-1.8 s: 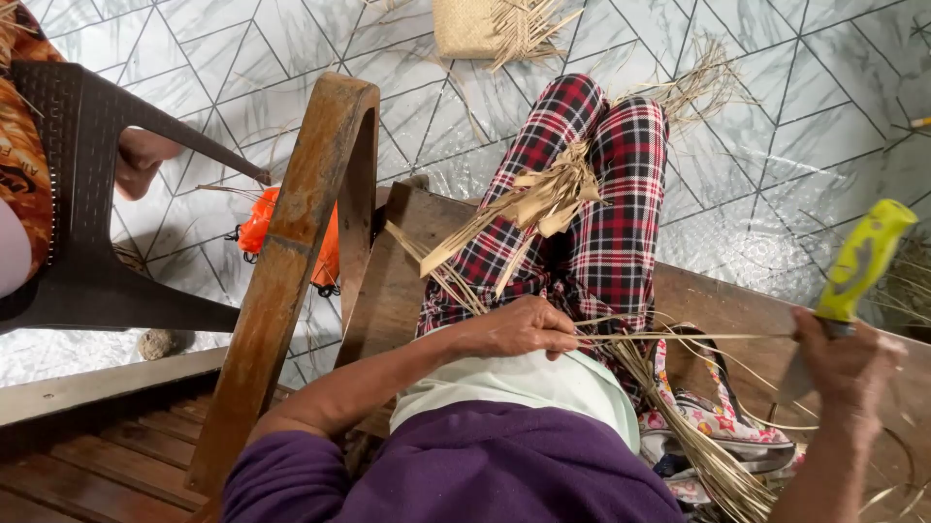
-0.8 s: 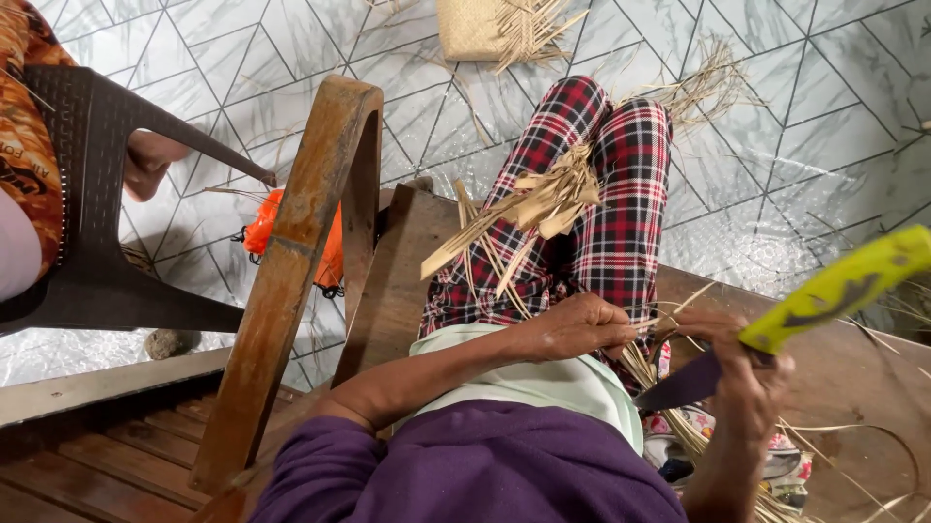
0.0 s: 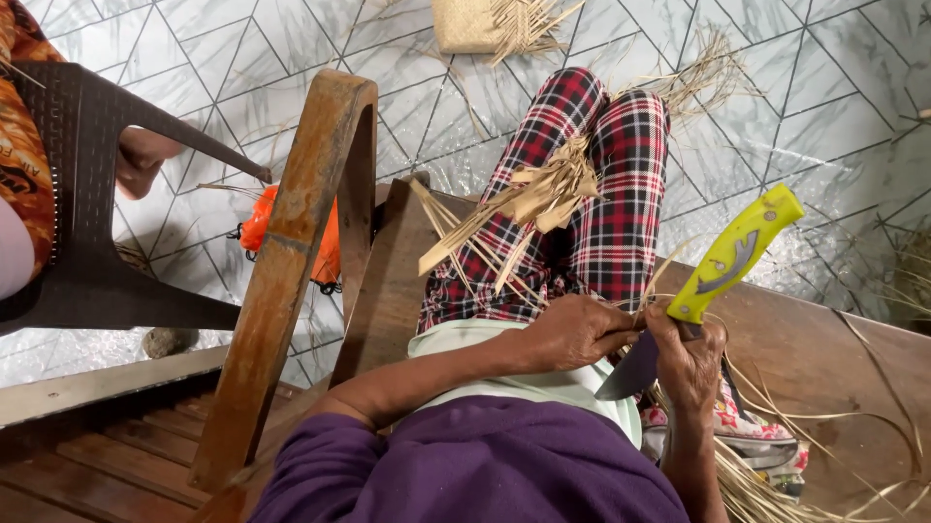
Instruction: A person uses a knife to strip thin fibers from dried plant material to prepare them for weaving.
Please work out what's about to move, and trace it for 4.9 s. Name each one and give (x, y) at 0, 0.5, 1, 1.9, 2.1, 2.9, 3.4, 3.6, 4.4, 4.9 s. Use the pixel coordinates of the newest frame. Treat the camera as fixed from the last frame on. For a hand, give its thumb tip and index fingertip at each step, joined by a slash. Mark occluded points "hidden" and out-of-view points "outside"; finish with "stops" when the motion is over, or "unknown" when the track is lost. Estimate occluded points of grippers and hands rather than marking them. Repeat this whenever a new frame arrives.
knife with yellow-green handle: (695, 298) (675, 293) (708, 296) hidden hidden (674, 307) (670, 300) (658, 295) (749, 270) (895, 312)
dried leaf split into thin strips: (628, 315) (619, 304) (621, 311) (565, 337) (588, 336) (595, 302) (601, 301) (601, 298) (604, 334) (567, 348)
left hand: (635, 339)/(643, 336) (631, 333)/(628, 338) (629, 339)/(609, 357) (561, 340)/(542, 359) (593, 345)/(573, 360) (603, 332)/(592, 336) (612, 328)/(610, 330) (614, 322)/(608, 334) (600, 347)/(578, 363) (555, 355)/(531, 372)
right hand: (652, 307)/(643, 320) (631, 298)/(647, 320) (668, 298)/(685, 327) unknown

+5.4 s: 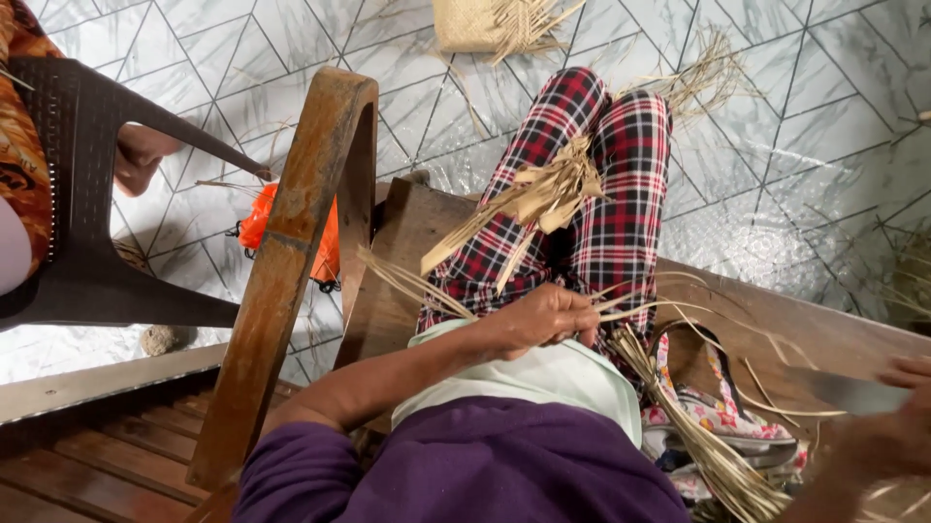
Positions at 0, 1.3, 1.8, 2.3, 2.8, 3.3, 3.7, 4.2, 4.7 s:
knife with yellow-green handle: (880, 397) (727, 345) (880, 362) (782, 337) (661, 307) (664, 312) (727, 290) (835, 288) (786, 303)
dried leaf split into thin strips: (599, 309) (606, 324) (583, 343) (575, 330) (600, 309) (601, 308) (625, 332) (540, 347) (612, 304)
left hand: (600, 318)/(594, 341) (602, 327)/(589, 348) (576, 346)/(557, 368) (573, 338)/(552, 358) (616, 343)/(593, 345) (621, 330)/(604, 340) (630, 348)/(598, 364) (530, 354)/(508, 374) (475, 284)/(469, 250)
right hand: (926, 375)/(887, 371) (681, 298)/(678, 327) (867, 335)/(880, 364) unknown

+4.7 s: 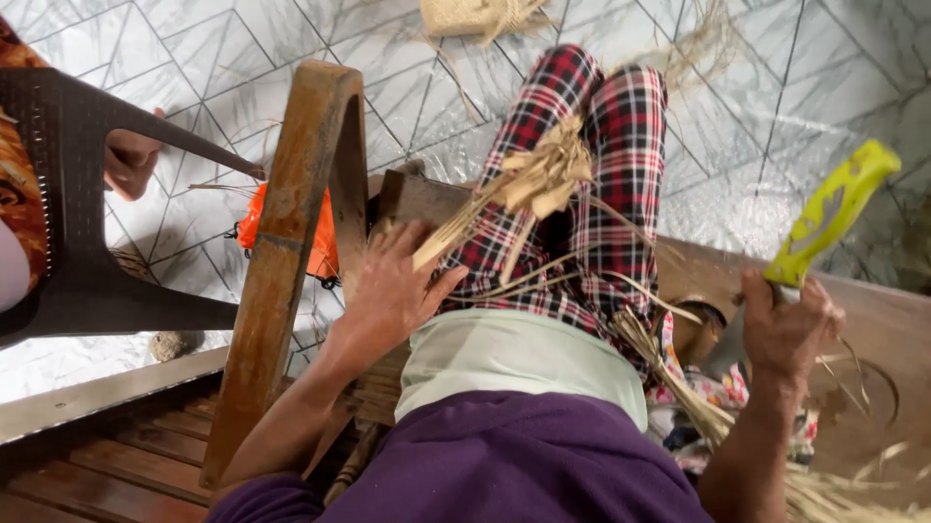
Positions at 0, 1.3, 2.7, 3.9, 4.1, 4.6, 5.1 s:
knife with yellow-green handle: (791, 267) (643, 258) (920, 316) (666, 281) (665, 277) (647, 277) (728, 231)
dried leaf split into thin strips: (611, 279) (599, 271) (535, 310) (608, 283) (606, 274) (601, 275) (625, 306)
left hand: (464, 267)/(457, 232) (622, 297)/(596, 306) (532, 306)/(505, 323) (603, 308)/(606, 303) (607, 302)/(602, 302) (614, 299)/(599, 310) (625, 311)/(598, 332)
right hand: (752, 269)/(753, 293) (614, 272)/(620, 275) (888, 298)/(889, 323) (619, 276)/(622, 282) (622, 275)/(614, 283) (616, 276)/(620, 282) (696, 228)/(705, 265)

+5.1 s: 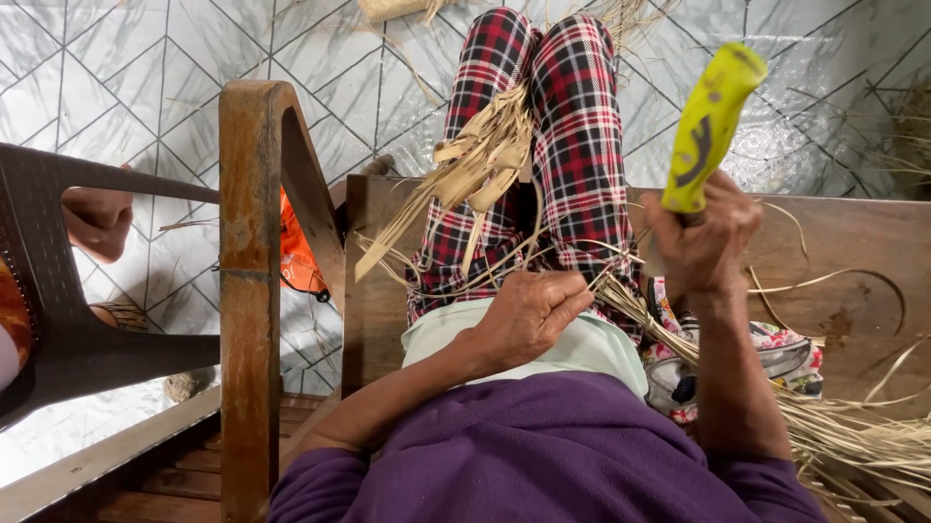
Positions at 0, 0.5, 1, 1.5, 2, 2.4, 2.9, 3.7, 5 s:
knife with yellow-green handle: (688, 186) (817, 160) (925, 214) (712, 350) (623, 355) (677, 308) (868, 239) (679, 247) (745, 161)
dried leaf split into thin strips: (594, 283) (537, 315) (487, 292) (580, 254) (581, 276) (593, 279) (551, 305) (583, 264) (579, 307)
left hand: (588, 292)/(566, 317) (527, 323)/(515, 348) (478, 307)/(478, 334) (573, 254)/(579, 279) (583, 288)/(578, 308) (585, 283)/(582, 309) (535, 314)/(521, 340) (576, 283)/(560, 290) (568, 325)/(540, 347)
right hand: (656, 189)/(671, 224) (775, 174)/(798, 191) (903, 203)/(885, 220) (660, 324)/(629, 284) (573, 312)/(579, 285) (632, 261)/(652, 263) (850, 211)/(881, 238) (634, 263)/(625, 264) (704, 160)/(711, 192)

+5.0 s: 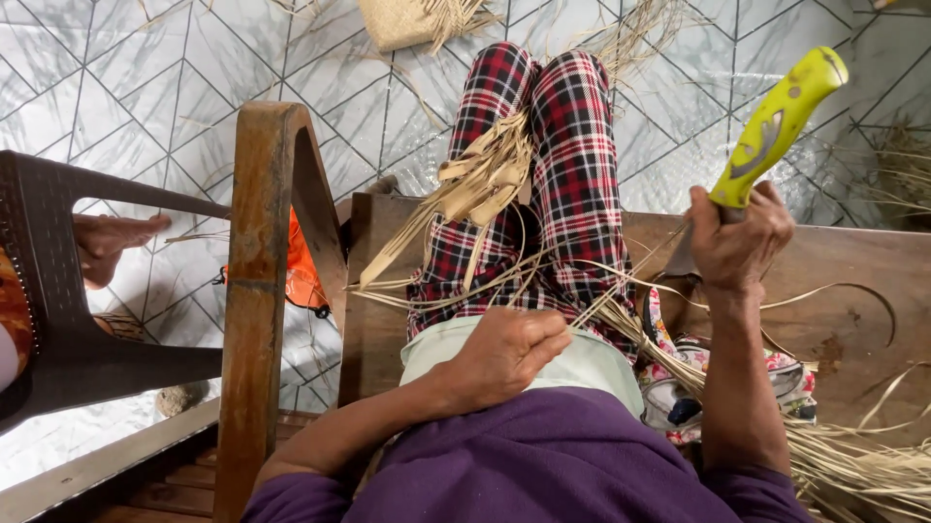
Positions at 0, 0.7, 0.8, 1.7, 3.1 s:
knife with yellow-green handle: (735, 186) (697, 195) (696, 196) (622, 234) (835, 296)
dried leaf split into thin strips: (579, 321) (523, 269) (523, 266) (592, 257) (560, 251)
left hand: (569, 336)/(542, 357) (410, 327)/(396, 273) (439, 349)/(440, 291) (604, 277)/(595, 281) (553, 257)/(556, 287)
right hand: (697, 185)/(704, 215) (667, 200)/(690, 206) (662, 200)/(690, 207) (601, 239)/(624, 267) (840, 265)/(800, 264)

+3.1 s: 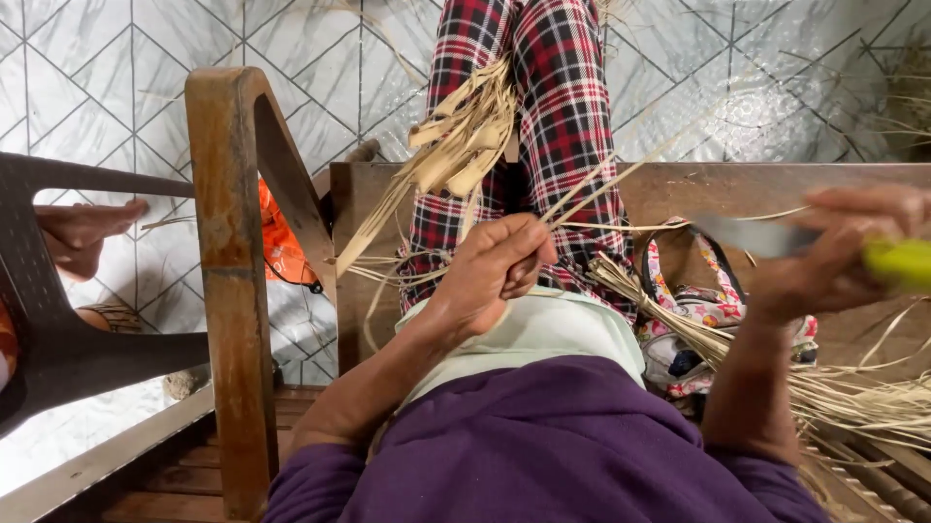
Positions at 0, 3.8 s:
knife with yellow-green handle: (858, 254) (741, 265)
dried leaf split into thin strips: (550, 222) (577, 261)
left hand: (542, 229)/(547, 262) (563, 283)/(576, 272)
right hand: (867, 220)/(818, 219) (691, 279)/(655, 267)

